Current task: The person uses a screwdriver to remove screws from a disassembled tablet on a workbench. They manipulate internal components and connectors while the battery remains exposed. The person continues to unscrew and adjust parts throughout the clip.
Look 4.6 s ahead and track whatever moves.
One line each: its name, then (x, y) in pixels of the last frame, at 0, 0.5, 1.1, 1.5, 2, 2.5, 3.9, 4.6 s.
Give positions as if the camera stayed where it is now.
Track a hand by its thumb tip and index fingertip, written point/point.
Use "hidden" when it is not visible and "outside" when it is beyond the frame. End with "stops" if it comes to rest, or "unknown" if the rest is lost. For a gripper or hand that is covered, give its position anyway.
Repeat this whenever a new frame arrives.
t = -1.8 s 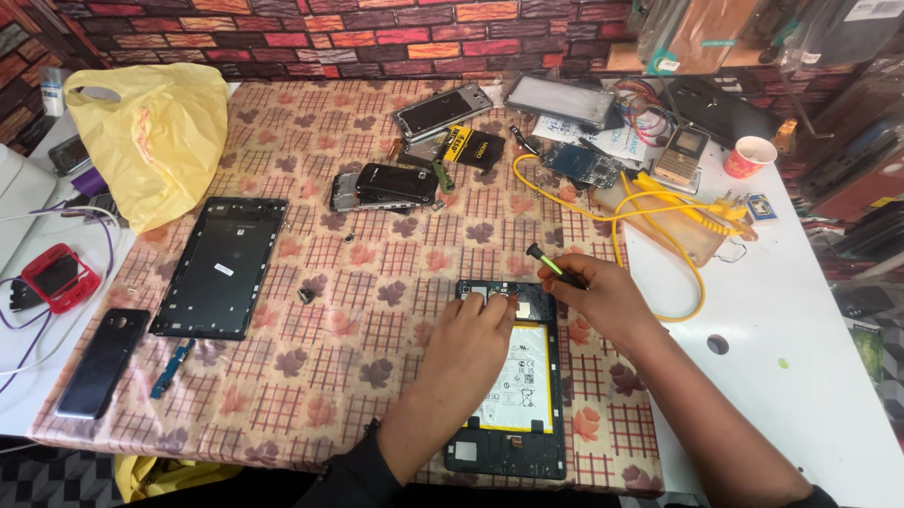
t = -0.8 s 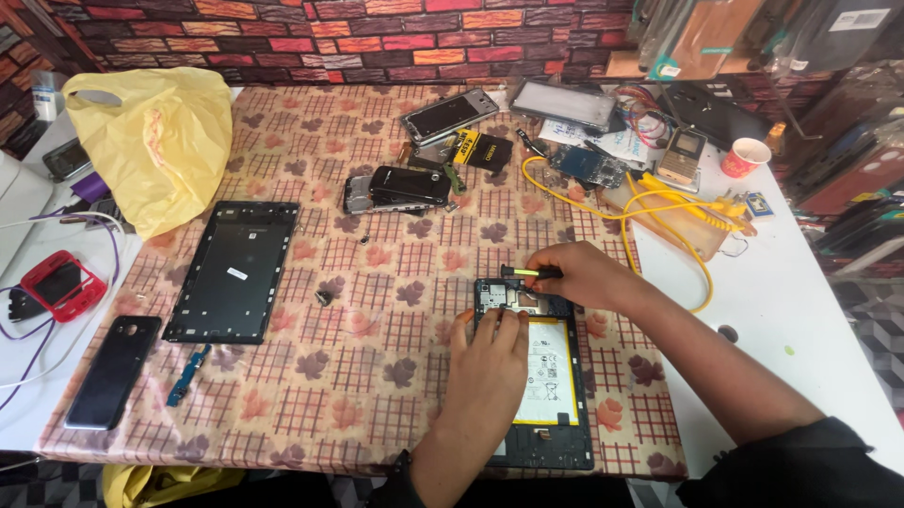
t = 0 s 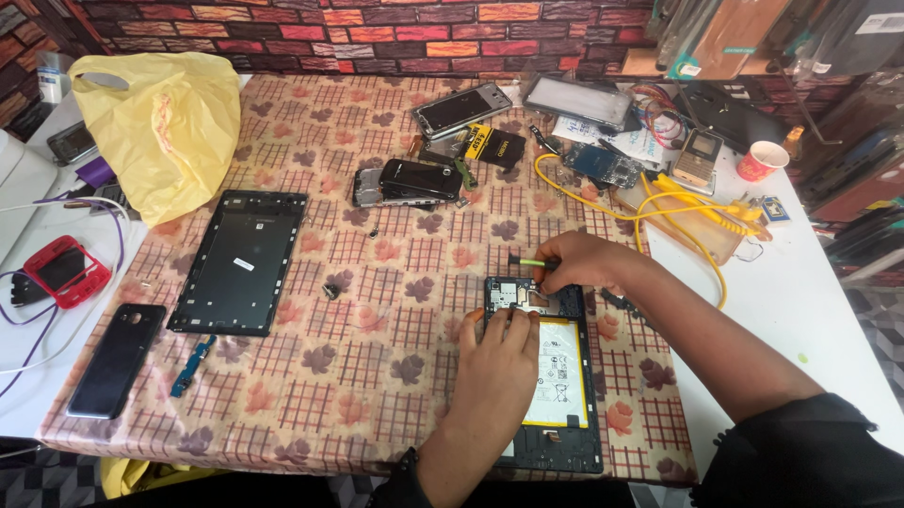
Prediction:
green and black screwdriver: (544, 264) (539, 262) (538, 261) (543, 264) (581, 240) (589, 250) hidden (560, 257)
left hand: (527, 352)/(530, 314) (530, 352)/(530, 314) (528, 350)/(530, 315) (527, 351)/(530, 315) (527, 352)/(531, 314) (527, 353)/(531, 313) (524, 297)/(528, 287) (553, 282)/(543, 267)
right hand: (545, 296)/(539, 282) (551, 294)/(544, 284) (550, 292)/(545, 282) (549, 291)/(543, 285) (577, 239)/(566, 249) (587, 252)/(623, 211) (552, 276)/(559, 245) (573, 254)/(567, 223)

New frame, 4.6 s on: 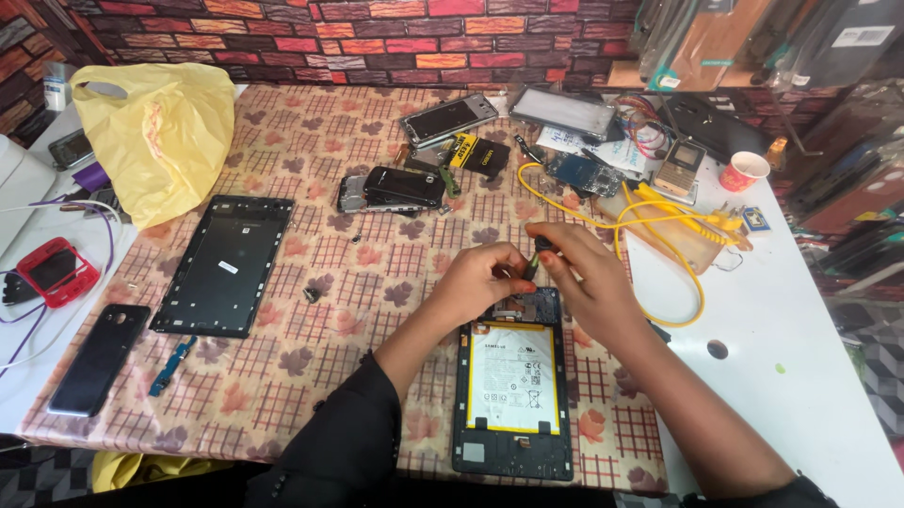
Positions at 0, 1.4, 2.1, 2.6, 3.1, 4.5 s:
left hand: (529, 287)/(520, 273) (530, 279)/(536, 269) (539, 294)/(536, 268) (533, 285)/(540, 271) (540, 293)/(536, 268) (525, 284)/(527, 267)
right hand: (542, 259)/(536, 228) (551, 263)/(553, 220) (547, 258)/(570, 248) (554, 261)/(545, 239) (546, 260)/(557, 249) (539, 274)/(537, 238)

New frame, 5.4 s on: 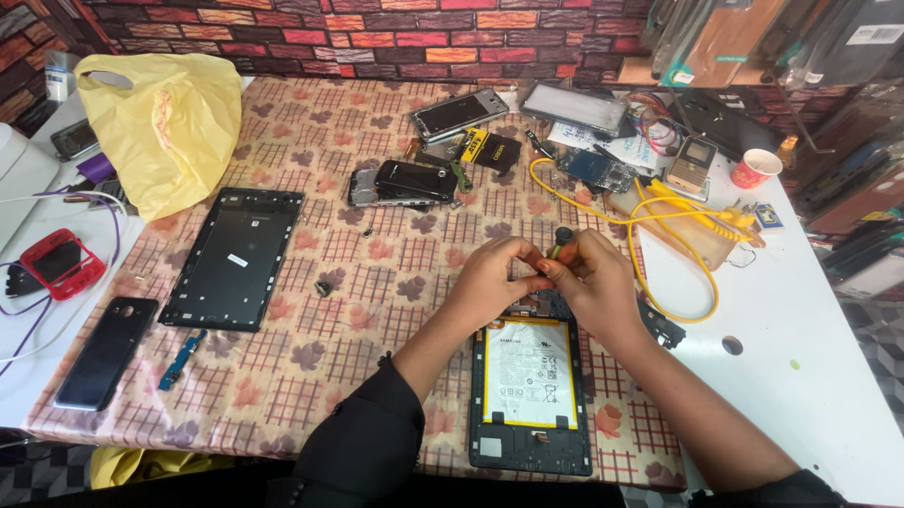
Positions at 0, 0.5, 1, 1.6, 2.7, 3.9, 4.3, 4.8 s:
left hand: (545, 283)/(535, 261) (534, 287)/(528, 270) (551, 373)/(526, 313) (548, 368)/(523, 303) (539, 364)/(519, 321) (553, 253)/(550, 232) (542, 252)/(553, 230) (502, 321)/(499, 306)
right hand: (544, 264)/(565, 263) (545, 275)/(536, 264) (541, 279)/(537, 261) (543, 281)/(538, 263) (536, 267)/(559, 266) (538, 280)/(542, 264) (550, 268)/(586, 215) (548, 267)/(563, 225)

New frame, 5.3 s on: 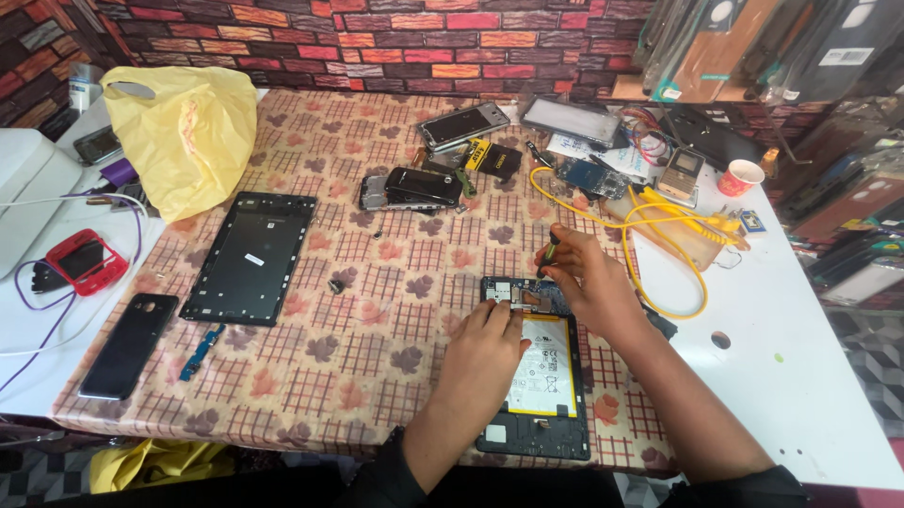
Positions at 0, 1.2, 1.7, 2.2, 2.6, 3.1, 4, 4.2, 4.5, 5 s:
right hand: (550, 271)/(559, 232) (565, 266)/(581, 228) (561, 267)/(580, 231) (557, 270)/(571, 233) (549, 269)/(569, 232) (539, 268)/(564, 239) (560, 268)/(579, 236) (558, 269)/(576, 235) (554, 270)/(572, 233) (546, 274)/(556, 233)

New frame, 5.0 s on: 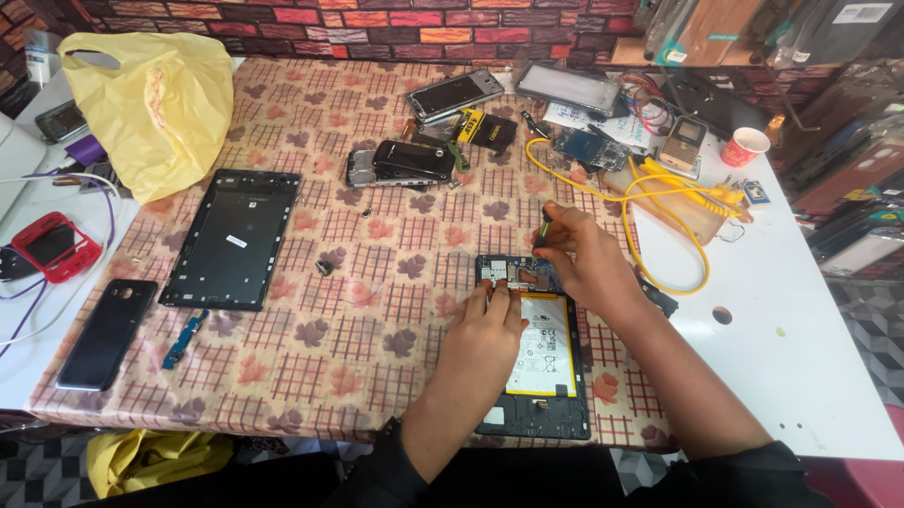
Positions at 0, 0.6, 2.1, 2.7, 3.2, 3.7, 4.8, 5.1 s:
green and black screwdriver: (542, 233) (545, 237) (597, 300) stops
left hand: (524, 325)/(511, 294) (522, 325)/(509, 298) (525, 328)/(513, 296) (523, 326)/(512, 294) (524, 327)/(511, 296) (517, 316)/(507, 285) (498, 312)/(516, 284) (503, 313)/(519, 281)
right hand: (543, 253)/(554, 209) (538, 251)/(555, 212) (583, 308)/(584, 254) (567, 242)/(562, 236) (563, 240)/(566, 236) (568, 244)/(570, 239) stops

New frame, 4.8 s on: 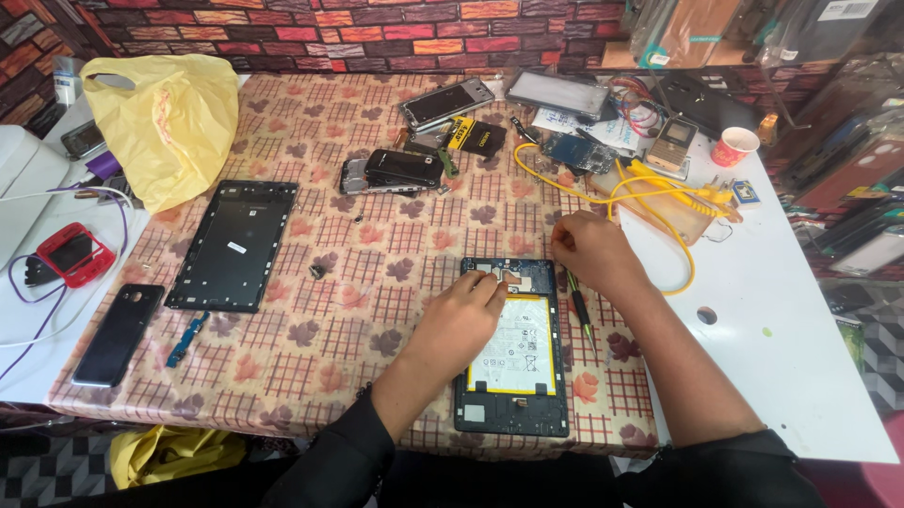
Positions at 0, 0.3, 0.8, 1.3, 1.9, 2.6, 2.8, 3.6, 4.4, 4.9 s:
left hand: (482, 313)/(499, 286) (486, 313)/(501, 282) (485, 315)/(500, 282) (485, 318)/(497, 287) (481, 316)/(494, 289) (482, 317)/(493, 286) (483, 316)/(494, 288) (484, 316)/(495, 288) (457, 299)/(471, 268) (471, 302)/(477, 274)
right hand: (556, 247)/(559, 241) (557, 246)/(559, 240) (551, 248)/(551, 240) (512, 260)/(509, 251) (501, 265)/(500, 257) (499, 268)/(495, 259) (498, 268)/(494, 259) (509, 268)/(498, 258) (510, 278)/(497, 267) (508, 274)/(498, 258)

